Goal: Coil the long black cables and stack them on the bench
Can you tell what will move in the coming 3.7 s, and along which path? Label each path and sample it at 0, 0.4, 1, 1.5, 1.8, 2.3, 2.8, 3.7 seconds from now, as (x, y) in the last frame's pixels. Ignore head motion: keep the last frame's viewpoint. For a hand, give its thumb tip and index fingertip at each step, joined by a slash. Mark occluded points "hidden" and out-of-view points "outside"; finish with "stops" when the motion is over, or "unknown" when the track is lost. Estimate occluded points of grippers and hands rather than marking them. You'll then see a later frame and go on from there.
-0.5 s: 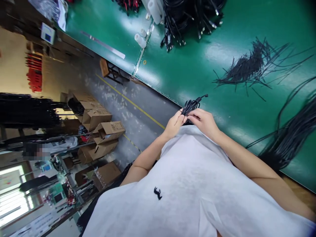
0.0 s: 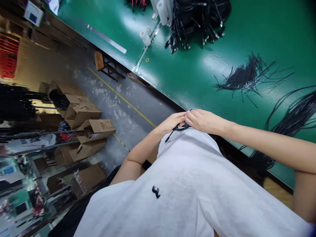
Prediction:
black cable: (181, 126) (181, 128) (176, 86) (186, 101) (187, 106) (187, 98) (193, 90) (183, 70)
left hand: (191, 116)/(189, 120) (192, 118)/(185, 120) (190, 96)/(187, 94) (190, 109)/(190, 103) (191, 100)/(189, 96) (194, 100)/(195, 96) (195, 100)/(196, 100) (178, 78)/(178, 75)
right hand: (189, 120)/(189, 120) (189, 119)/(191, 119) (194, 95)/(194, 95) (192, 102)/(195, 103) (191, 96)/(193, 97) (194, 97)/(194, 98) (195, 102)/(198, 108) unknown

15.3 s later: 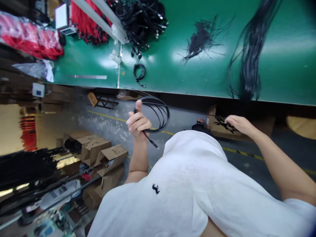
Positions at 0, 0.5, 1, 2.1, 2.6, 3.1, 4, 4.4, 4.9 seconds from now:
black cable: (155, 115) (177, 130) (177, 138) (164, 142) (169, 143) (170, 127) (175, 93) (186, 84) (175, 85)
black twist tie: hidden hidden hidden hidden hidden hidden (224, 59) (185, 90) hidden
left hand: (129, 106)/(136, 102) (180, 136)/(185, 137) (171, 130)/(168, 141) (159, 144)/(163, 143) (164, 137)/(165, 136) (159, 122)/(164, 125) (170, 89)/(171, 98) (183, 82)/(183, 87) (175, 91)/(175, 86)
right hand: (226, 118)/(226, 123) (185, 128)/(189, 128) (177, 132)/(178, 131) (163, 135)/(162, 131) (170, 133)/(169, 133) (169, 122)/(170, 116) (226, 60)/(225, 62) (184, 90)/(184, 93) (177, 93)/(177, 97)

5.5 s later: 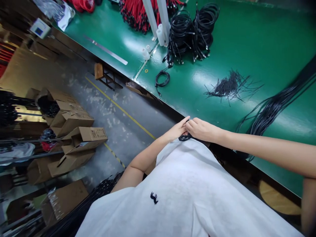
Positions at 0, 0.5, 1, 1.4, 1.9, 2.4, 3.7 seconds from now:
black cable: (185, 136) (185, 108) (191, 102) (190, 130) (205, 94) (200, 112) (167, 80)
left hand: (190, 127)/(192, 118) (188, 118)/(190, 112) (191, 119)/(191, 111) (194, 123)/(191, 120) (192, 111)/(194, 102) (200, 110)/(201, 112) (156, 80)/(161, 80)
right hand: (188, 128)/(191, 129) (188, 114)/(188, 114) (193, 112)/(193, 113) (193, 121)/(193, 122) (195, 108)/(196, 109) (200, 109)/(199, 114) (173, 76)/(172, 76)

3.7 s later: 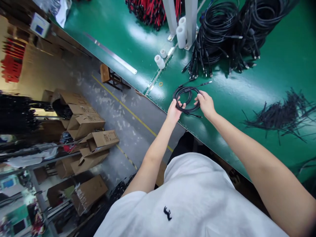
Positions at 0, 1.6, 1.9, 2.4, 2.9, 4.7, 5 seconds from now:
black cable: hidden hidden hidden hidden (302, 178) (180, 187) (195, 190)
right hand: (198, 94)/(195, 91) (240, 178)/(240, 178) (247, 176)/(247, 178) (282, 175)/(287, 175) (293, 177)/(291, 176) (302, 232)/outside (221, 200)/(214, 192)

